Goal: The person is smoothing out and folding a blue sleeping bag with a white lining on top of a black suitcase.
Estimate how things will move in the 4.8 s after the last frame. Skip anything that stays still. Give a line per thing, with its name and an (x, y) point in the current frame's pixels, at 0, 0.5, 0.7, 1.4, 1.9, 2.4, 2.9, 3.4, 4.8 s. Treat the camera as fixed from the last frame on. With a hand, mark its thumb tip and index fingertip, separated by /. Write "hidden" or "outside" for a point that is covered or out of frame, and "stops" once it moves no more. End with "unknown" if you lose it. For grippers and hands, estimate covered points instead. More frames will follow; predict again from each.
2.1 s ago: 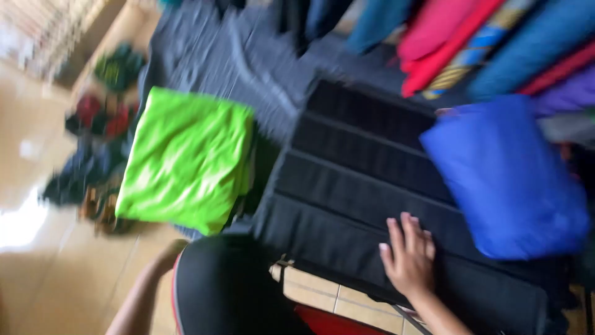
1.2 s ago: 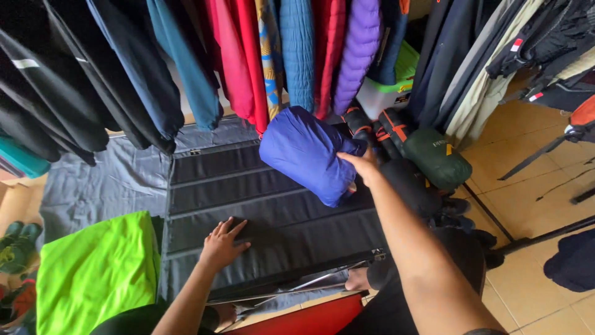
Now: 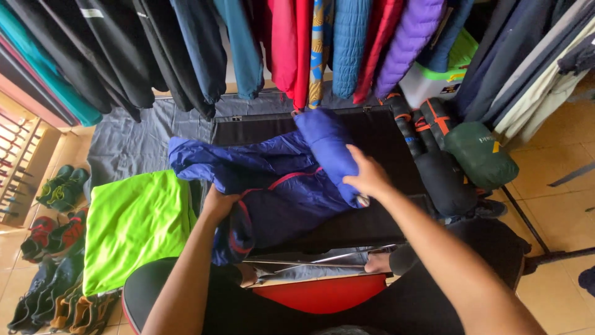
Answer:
blue sleeping bag with pink zipper: (274, 181) (298, 182) (286, 184) (297, 184) (306, 184) (304, 180) (306, 187) (300, 185) (300, 188)
left hand: (240, 195)/(225, 177) (244, 190)/(216, 152) (271, 218)/(262, 184) (227, 210)/(221, 185) (248, 215)/(243, 196) (240, 220)/(241, 199) (257, 234)/(256, 212) (242, 204)/(254, 194) (252, 219)/(257, 199)
right hand: (344, 180)/(349, 147) (413, 168)/(433, 155) (381, 189)/(405, 160) (426, 192)/(441, 172) (360, 208)/(357, 175) (379, 211)/(366, 176) (387, 223)/(383, 208) (373, 205)/(367, 177) (391, 218)/(403, 208)

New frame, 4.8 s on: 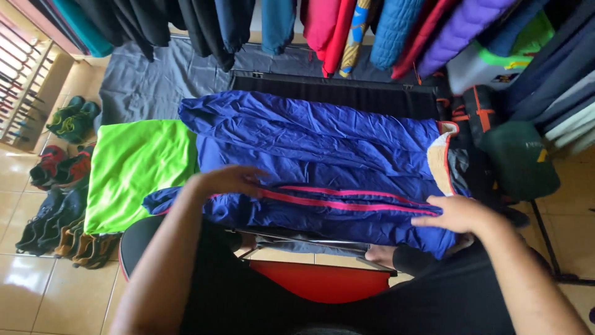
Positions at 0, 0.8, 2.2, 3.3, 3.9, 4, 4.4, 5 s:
blue sleeping bag with pink zipper: (316, 167) (330, 178) (321, 157) (363, 74) (332, 151) (332, 151) (336, 152) (342, 121)
left hand: (260, 195)/(268, 172) (228, 116)/(227, 117) (237, 191)/(243, 168) (165, 53)/(153, 26) (226, 206)/(229, 189) (227, 208)/(229, 197) (211, 181)/(200, 173) (179, 125)/(175, 123)
right hand: (413, 221)/(427, 211) (432, 143)/(427, 131) (421, 205)/(430, 189) (566, 98)/outside (437, 213)/(462, 196) (438, 197)/(470, 198) (448, 195)/(467, 203) (504, 138)/(510, 149)

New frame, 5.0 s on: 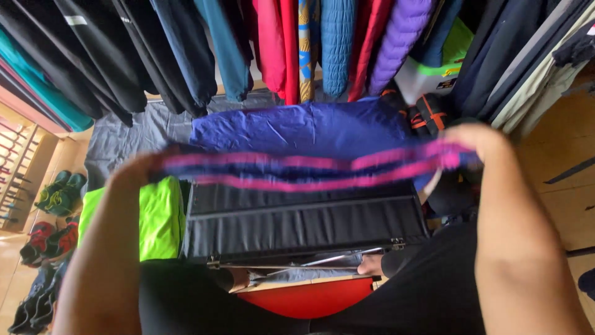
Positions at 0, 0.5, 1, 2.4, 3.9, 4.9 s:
blue sleeping bag with pink zipper: (302, 144) (305, 117) (302, 176) (296, 171) (294, 166) (298, 166)
left hand: (160, 175)/(156, 174) (153, 145)/(145, 135) (195, 223)/(175, 193) (216, 189)/(212, 189) (258, 216)/(255, 202) (416, 185)/(416, 170)
right hand: (440, 132)/(449, 141) (462, 109)/(469, 130) (427, 188)/(437, 191) (242, 217)/(236, 209) (413, 201)/(422, 180) (423, 179)/(431, 166)

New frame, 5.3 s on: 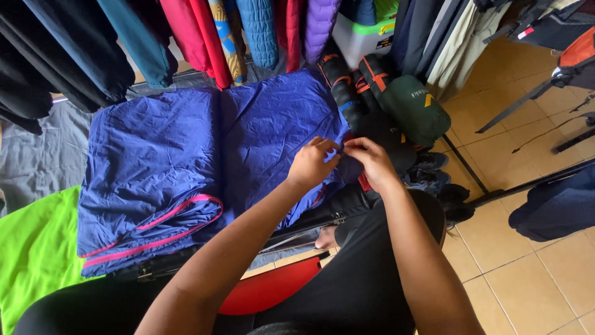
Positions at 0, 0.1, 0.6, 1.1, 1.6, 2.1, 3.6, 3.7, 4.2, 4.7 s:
left hand: (338, 158)/(337, 149) (343, 160)/(339, 150) (338, 159)/(340, 152) (340, 158)/(335, 157) (351, 174)/(345, 174) (345, 168)/(340, 157) (325, 172)/(323, 161) (316, 174)/(315, 164) (262, 195)/(265, 187) (249, 204)/(251, 197)
right hand: (346, 150)/(346, 142) (351, 148)/(347, 142) (345, 155)/(344, 142) (343, 153)/(344, 144) (359, 143)/(359, 138) (353, 150)/(350, 137) (369, 137)/(371, 145) (373, 138)/(374, 146) (380, 139)/(384, 146) (291, 185)/(293, 169)

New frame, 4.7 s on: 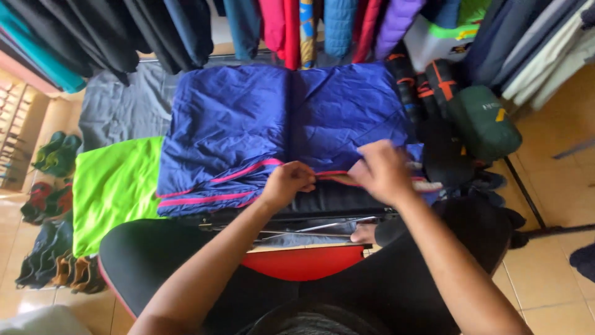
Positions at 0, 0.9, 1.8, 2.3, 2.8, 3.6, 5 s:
blue sleeping bag with pink zipper: (286, 133) (279, 140) (269, 141) (273, 141) (280, 136) (282, 143) (290, 142)
left hand: (312, 179)/(314, 173) (199, 185)/(199, 179) (144, 178)/(146, 172) (144, 178)/(150, 170) (177, 198)/(173, 183) (167, 183)/(144, 155) (174, 181)/(169, 164)
right hand: (358, 168)/(364, 154) (265, 191)/(267, 176) (231, 198)/(233, 197) (206, 165)/(190, 139) (316, 84)/(318, 78) (178, 178)/(175, 160) (208, 176)/(206, 168)

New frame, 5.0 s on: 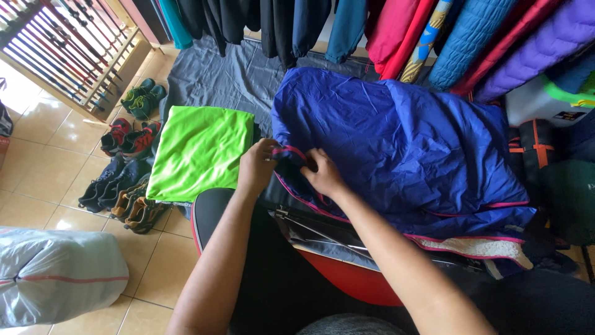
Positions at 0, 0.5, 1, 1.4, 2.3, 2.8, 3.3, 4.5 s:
blue sleeping bag with pink zipper: (400, 160) (399, 160) (395, 159) (395, 158) (388, 154) (399, 155) (400, 158) (393, 156)
left hand: (275, 162)/(276, 144) (277, 160)/(286, 135) (255, 156)/(262, 143) (248, 166)/(257, 156) (312, 195)/(325, 169) (278, 159)/(278, 154) (374, 216)/(383, 185) (382, 199)/(387, 200)
right hand: (302, 167)/(303, 158) (284, 147)/(289, 142) (302, 153)/(301, 154) (342, 167)/(341, 175) (387, 199)/(385, 203) (442, 198)/(439, 201) (397, 212)/(395, 211) (429, 180)/(426, 181)

